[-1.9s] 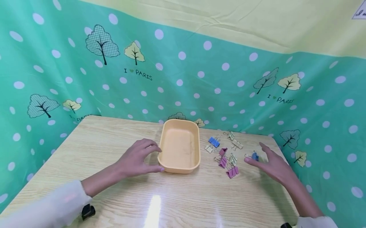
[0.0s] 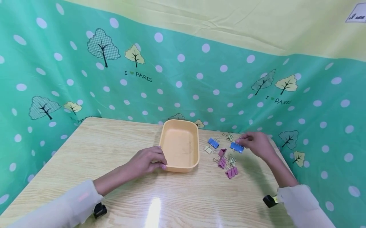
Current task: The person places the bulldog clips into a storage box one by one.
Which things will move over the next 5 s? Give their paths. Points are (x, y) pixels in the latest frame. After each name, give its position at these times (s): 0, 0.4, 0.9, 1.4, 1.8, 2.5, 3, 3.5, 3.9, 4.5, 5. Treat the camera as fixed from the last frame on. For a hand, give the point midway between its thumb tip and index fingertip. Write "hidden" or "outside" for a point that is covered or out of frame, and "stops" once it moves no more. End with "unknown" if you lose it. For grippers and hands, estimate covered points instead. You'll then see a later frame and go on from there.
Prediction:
blue bulldog clip: (237, 148) (216, 144) (191, 150) (183, 159) (182, 164) stops
right hand: (236, 143) (216, 139) (188, 145) (178, 155) (179, 156) (190, 152) (205, 153) (217, 156) (224, 162) (226, 169) (224, 172)

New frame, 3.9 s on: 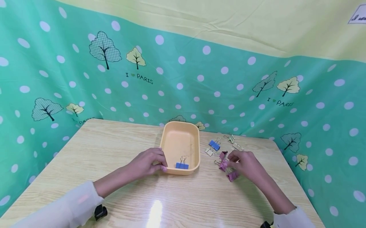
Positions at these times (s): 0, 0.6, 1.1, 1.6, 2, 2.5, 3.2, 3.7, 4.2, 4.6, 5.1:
large pink bulldog clip: (233, 175) (232, 177) (229, 178) (228, 179) (225, 178) (222, 175) (224, 167) (226, 160) (225, 159) (220, 155) (210, 148)
right hand: (225, 165) (227, 172) (225, 174) (225, 175) (223, 174) (219, 170) (221, 164) (222, 157) (224, 154) (220, 150) (211, 142)

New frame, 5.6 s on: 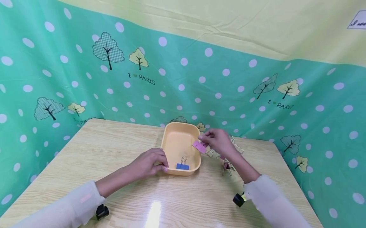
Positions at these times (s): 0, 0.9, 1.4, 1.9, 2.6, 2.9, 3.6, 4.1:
large pink bulldog clip: (200, 147) (187, 152) (183, 162) stops
right hand: (199, 140) (182, 148) (181, 150) (189, 149) (205, 149) (212, 152) (225, 160) (229, 163)

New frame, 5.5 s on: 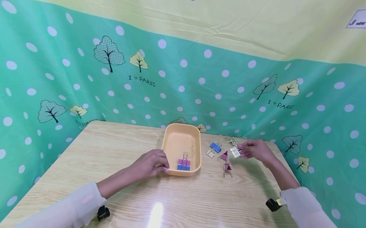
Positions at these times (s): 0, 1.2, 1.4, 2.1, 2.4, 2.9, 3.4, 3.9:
pale yellow bulldog clip: (235, 152) (205, 141) (199, 142) (191, 145) (189, 147) (187, 152) (186, 155) (186, 155)
right hand: (238, 149) (205, 137) (199, 137) (187, 141) (185, 144) (183, 148) (184, 147) (195, 143)

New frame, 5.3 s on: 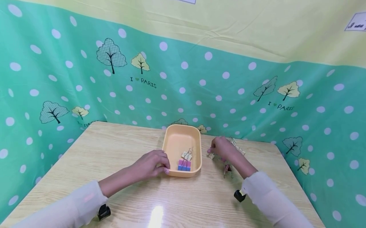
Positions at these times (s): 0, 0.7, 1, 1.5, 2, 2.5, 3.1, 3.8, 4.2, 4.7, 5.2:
small pale yellow bulldog clip: (210, 156) (210, 157) (210, 159) (211, 153) (210, 147) (203, 140) (193, 139) (188, 144) (189, 148) stops
right hand: (208, 154) (206, 157) (206, 158) (207, 152) (207, 145) (201, 138) (189, 138) (183, 143) (185, 142) (193, 141) (207, 148)

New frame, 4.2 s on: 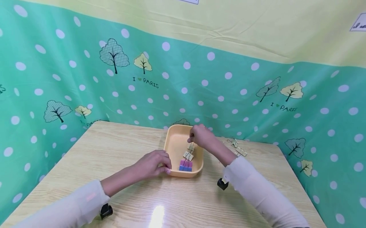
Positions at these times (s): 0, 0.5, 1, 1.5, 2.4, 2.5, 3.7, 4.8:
pink bulldog clip: (229, 169) (229, 169) (229, 169) (229, 169) (230, 168) (230, 169) hidden (222, 164)
right hand: (187, 142) (195, 142) (208, 148) (221, 157) (223, 170) (224, 173) (227, 172) (219, 159)

